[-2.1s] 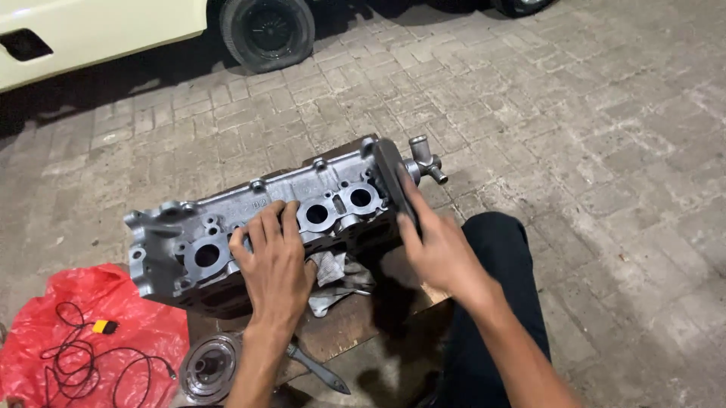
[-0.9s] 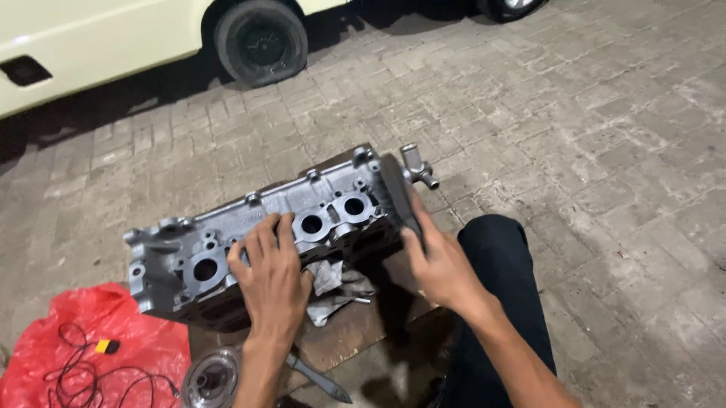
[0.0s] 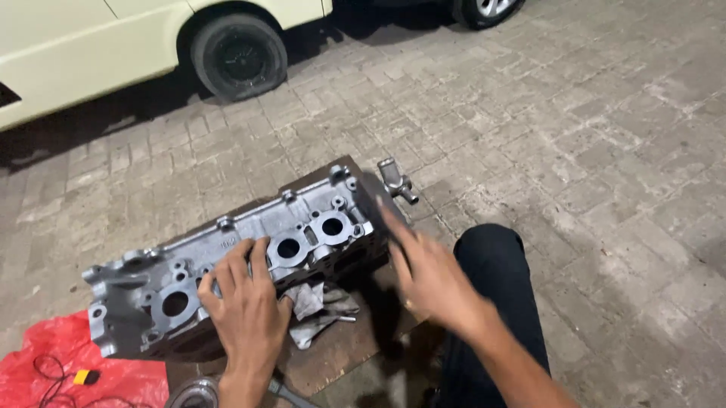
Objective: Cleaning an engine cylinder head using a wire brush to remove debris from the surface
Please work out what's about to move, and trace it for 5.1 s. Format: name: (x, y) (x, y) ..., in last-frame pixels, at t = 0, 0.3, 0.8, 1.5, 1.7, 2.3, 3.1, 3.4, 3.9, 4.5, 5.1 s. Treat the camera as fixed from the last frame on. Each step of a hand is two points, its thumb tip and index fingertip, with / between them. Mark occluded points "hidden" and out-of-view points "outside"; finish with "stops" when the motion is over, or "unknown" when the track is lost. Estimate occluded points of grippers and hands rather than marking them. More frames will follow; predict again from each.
dark-handled wire brush: (382, 213) (404, 240) (393, 228) (390, 246) (372, 209) (395, 229) (380, 237) (373, 218) (373, 211) (362, 205) (383, 221)
right hand: (390, 248)/(380, 203) (409, 278)/(392, 224) (403, 267)/(386, 214) (399, 280)/(384, 222) (385, 244)/(370, 192) (402, 269)/(391, 215) (387, 274)/(368, 222) (392, 270)/(373, 222) (389, 259)/(373, 207) (381, 256)/(362, 205) (387, 249)/(373, 199)

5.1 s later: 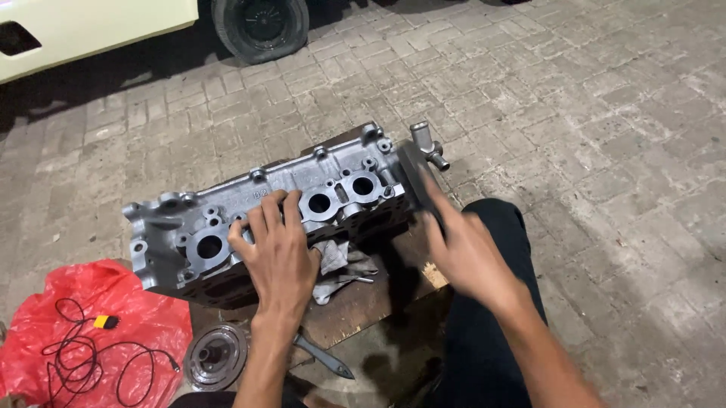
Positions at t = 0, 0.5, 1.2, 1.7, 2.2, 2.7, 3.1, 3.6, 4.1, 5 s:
dark-handled wire brush: (421, 184) (410, 166) (418, 188) (394, 161) (423, 187) (421, 207) (416, 199) (407, 172) (408, 164) (431, 198)
right hand: (423, 211)/(412, 161) (424, 217)/(412, 166) (426, 229)/(411, 179) (415, 216)/(400, 167) (427, 217)/(418, 173) (423, 241)/(415, 181) (420, 236)/(415, 184) (408, 207)/(413, 158) (409, 210)/(414, 161) (435, 234)/(425, 185)

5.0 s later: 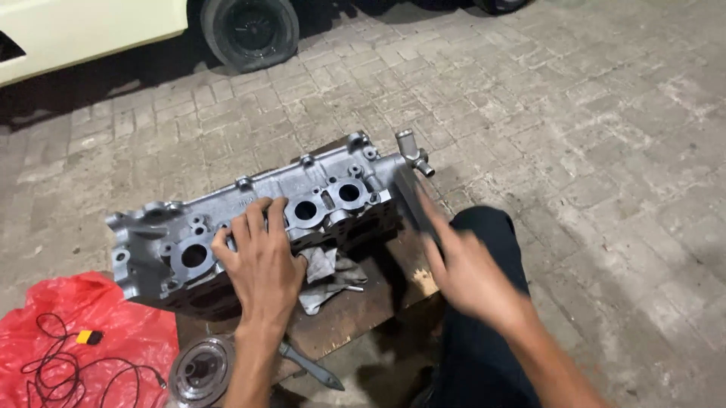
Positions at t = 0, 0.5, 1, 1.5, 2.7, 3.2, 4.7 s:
dark-handled wire brush: (416, 206) (419, 232) (422, 212) (404, 183) (405, 184) (398, 183) (411, 213)
left hand: (291, 256)/(276, 205) (288, 261)/(277, 203) (290, 271)/(273, 210) (281, 267)/(272, 210) (297, 265)/(277, 208) stops
right hand: (420, 241)/(410, 193) (429, 264)/(430, 227) (433, 242)/(435, 205) (416, 218)/(414, 184) (419, 214)/(418, 178) (416, 212)/(414, 175) (417, 236)/(419, 200)

